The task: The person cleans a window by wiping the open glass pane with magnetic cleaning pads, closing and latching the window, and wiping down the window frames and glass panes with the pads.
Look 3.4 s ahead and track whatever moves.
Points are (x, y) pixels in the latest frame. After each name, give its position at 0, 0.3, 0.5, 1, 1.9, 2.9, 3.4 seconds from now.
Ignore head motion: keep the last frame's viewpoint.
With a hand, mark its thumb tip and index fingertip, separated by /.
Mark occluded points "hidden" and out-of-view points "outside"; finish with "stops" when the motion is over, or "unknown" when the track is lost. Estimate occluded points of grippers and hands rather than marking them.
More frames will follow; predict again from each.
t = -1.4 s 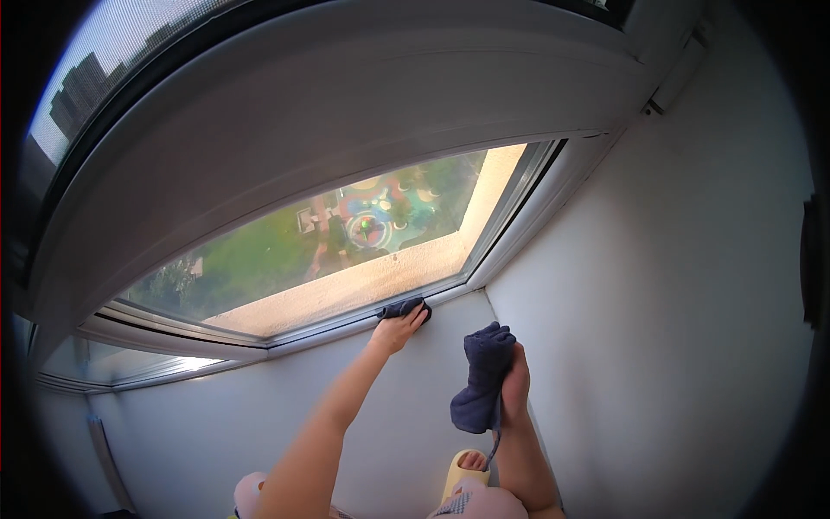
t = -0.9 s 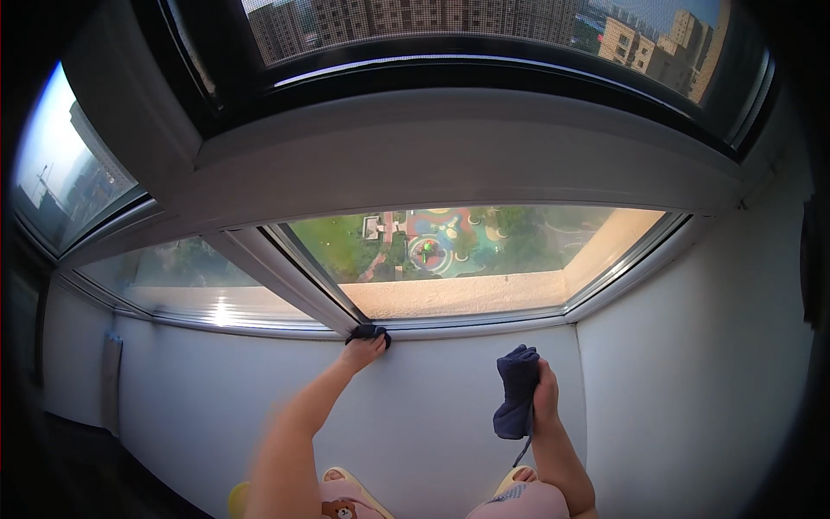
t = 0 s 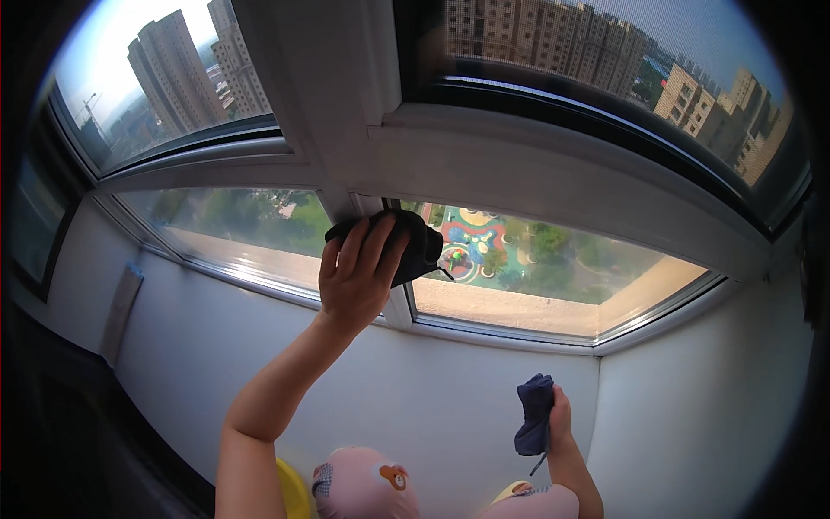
black cleaning cloth: (393, 247) (401, 298) (408, 317) (392, 337) stops
navy blue cleaning cloth: (534, 414) (537, 415) (534, 421) (452, 313) (416, 309) (571, 253) (692, 279)
left hand: (384, 256)/(402, 235) (403, 313)/(411, 300) (412, 327)/(415, 314) (423, 331)/(429, 325) (362, 324)/(369, 323) (529, 329)/(548, 338) (594, 345)/(613, 354)
right hand: (557, 381)/(539, 387) (559, 383)/(542, 387) (558, 387)/(539, 392) (465, 330)/(454, 310) (424, 324)/(413, 311) (556, 271)/(549, 253) (689, 294)/(697, 278)

